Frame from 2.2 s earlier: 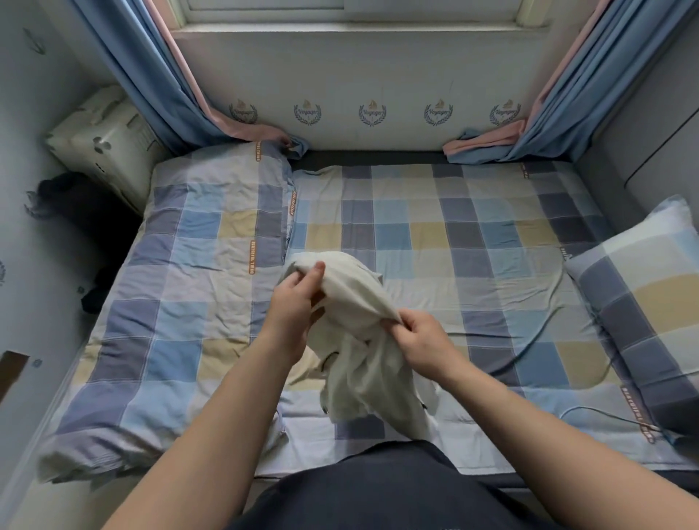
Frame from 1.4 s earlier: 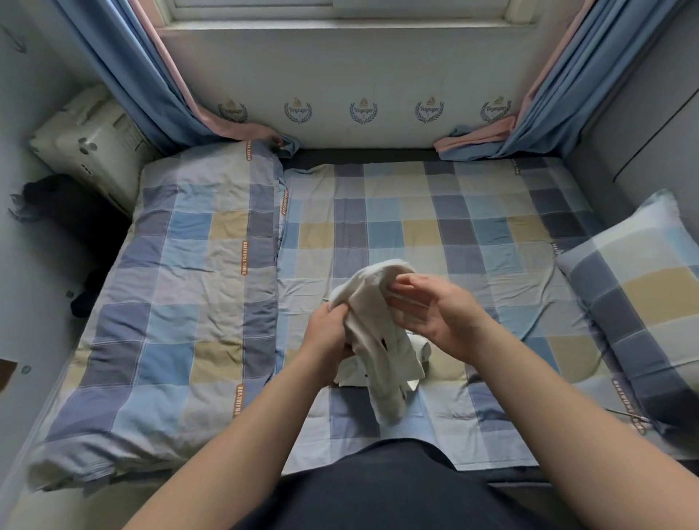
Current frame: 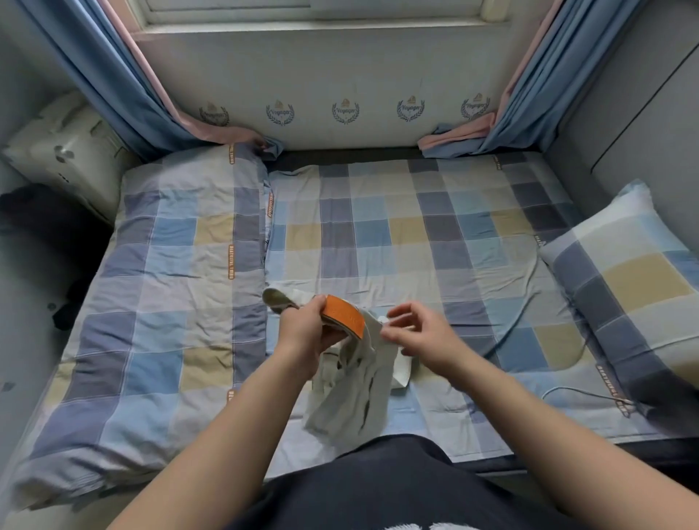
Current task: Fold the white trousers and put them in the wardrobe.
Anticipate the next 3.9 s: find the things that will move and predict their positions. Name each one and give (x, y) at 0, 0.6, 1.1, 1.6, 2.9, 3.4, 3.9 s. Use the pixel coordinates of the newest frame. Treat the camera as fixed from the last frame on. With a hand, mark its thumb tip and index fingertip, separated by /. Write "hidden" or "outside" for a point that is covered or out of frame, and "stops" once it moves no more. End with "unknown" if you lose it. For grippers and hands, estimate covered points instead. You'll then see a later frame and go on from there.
white trousers: (349, 372) (355, 373) (386, 362) (391, 364) (367, 364) (365, 371) (361, 362)
left hand: (324, 297)/(328, 307) (329, 294)/(341, 302) (361, 340)/(326, 315) (359, 332)/(364, 318) (213, 383)/(212, 376) (243, 386)/(251, 383) (245, 362)/(246, 361)
right hand: (380, 331)/(387, 318) (363, 350)/(363, 344) (401, 302)/(382, 296) (382, 303)/(374, 304) (497, 341)/(486, 340) (472, 360)/(465, 348) (465, 346)/(458, 344)

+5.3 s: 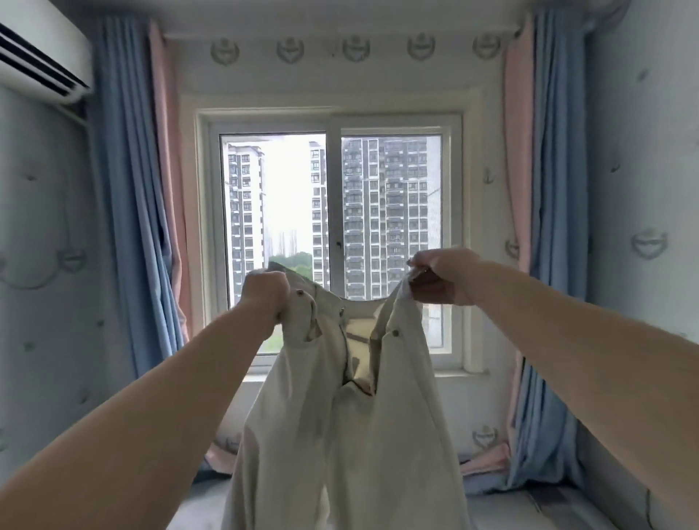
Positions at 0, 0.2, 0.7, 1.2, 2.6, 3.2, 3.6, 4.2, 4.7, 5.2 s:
white trousers: (347, 415) (351, 396) (380, 401) (355, 390) outside outside outside outside outside outside
left hand: (276, 283)/(286, 278) (315, 271)/(331, 256) (346, 307)/(350, 292) (302, 283)/(307, 263) unknown
right hand: (407, 270)/(411, 275) (371, 249)/(374, 264) (340, 252)/(342, 262) (362, 315)/(362, 329) unknown

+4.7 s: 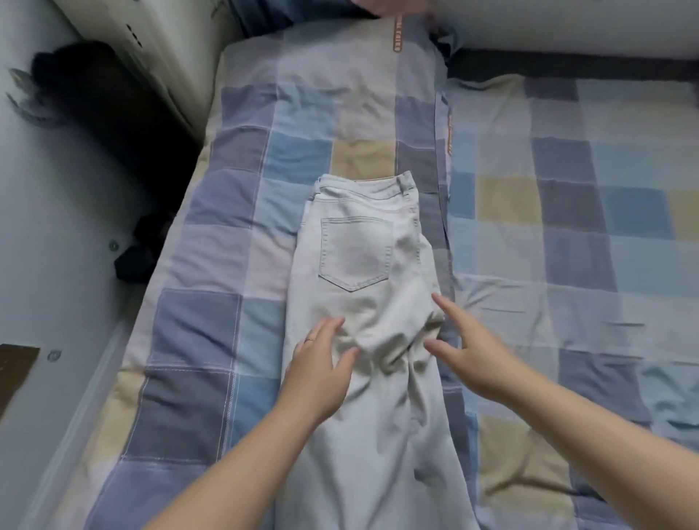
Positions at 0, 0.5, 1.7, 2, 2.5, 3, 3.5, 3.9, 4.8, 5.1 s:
white trousers: (369, 344) (369, 344) (399, 449) (393, 465) (390, 466) outside outside outside outside outside
left hand: (352, 347)/(343, 317) outside outside outside outside outside outside outside unknown
right hand: (424, 340)/(431, 291) outside/(475, 515) outside outside outside outside outside unknown

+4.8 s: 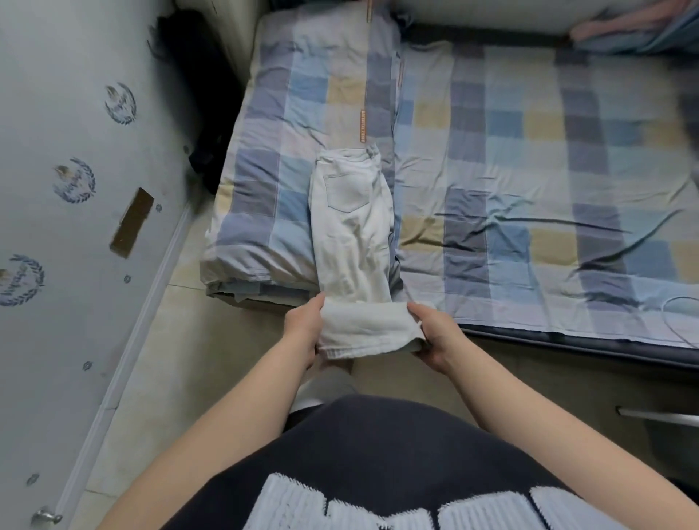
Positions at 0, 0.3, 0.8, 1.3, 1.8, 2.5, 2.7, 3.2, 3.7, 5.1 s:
white trousers: (355, 257) (343, 191) (345, 189) (352, 206) (351, 204) (352, 207) (353, 208) (353, 225) (353, 234) (356, 217)
left hand: (325, 298)/(328, 309) (315, 199)/(317, 214) (323, 142)/(323, 152) (333, 164)/(337, 174) (339, 256)/(314, 244) (343, 301)/(341, 308) (347, 271)/(338, 283) (328, 289)/(328, 294) (322, 296)/(315, 303) (342, 214)/(308, 215)
right hand: (405, 306)/(399, 310) (385, 201)/(385, 210) (368, 140)/(370, 147) (373, 159)/(370, 172) (374, 252)/(385, 251) (378, 261)/(387, 276) (382, 258)/(386, 269) (382, 284)/(383, 293) (379, 282)/(378, 286) (380, 219)/(386, 225)

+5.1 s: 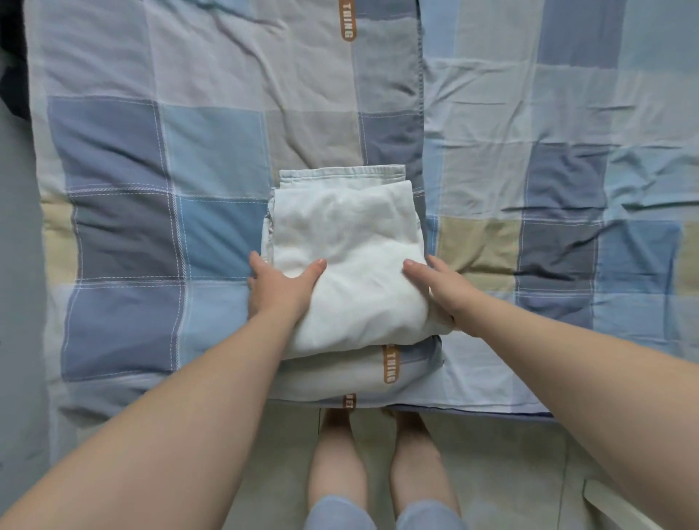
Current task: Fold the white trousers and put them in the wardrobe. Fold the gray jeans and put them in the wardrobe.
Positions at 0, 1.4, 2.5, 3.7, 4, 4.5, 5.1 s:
white trousers: (352, 262) outside hidden outside outside outside outside
left hand: (322, 259)/(253, 255) outside unknown

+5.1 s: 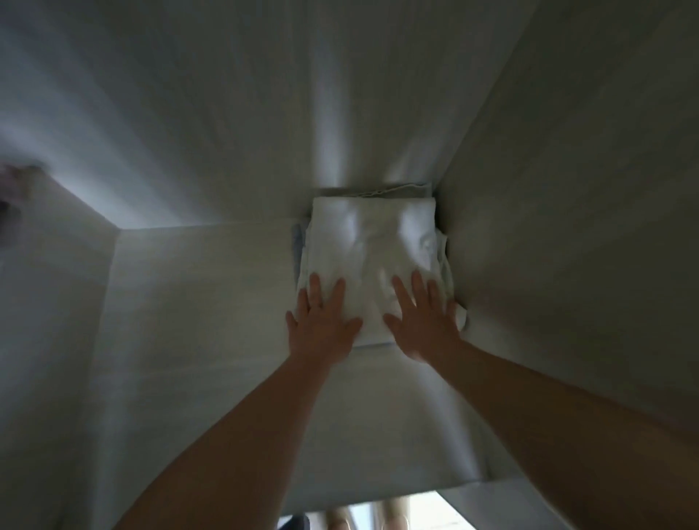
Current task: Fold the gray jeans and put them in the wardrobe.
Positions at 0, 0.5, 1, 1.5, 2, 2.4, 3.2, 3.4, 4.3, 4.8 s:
white trousers: (374, 268) (377, 337) (377, 337) (377, 337) (377, 337) (377, 337) hidden hidden hidden hidden
left hand: (358, 318)/(338, 278) (345, 489)/(299, 420) outside unknown
right hand: (385, 312)/(397, 275) (403, 450)/(408, 387) outside unknown

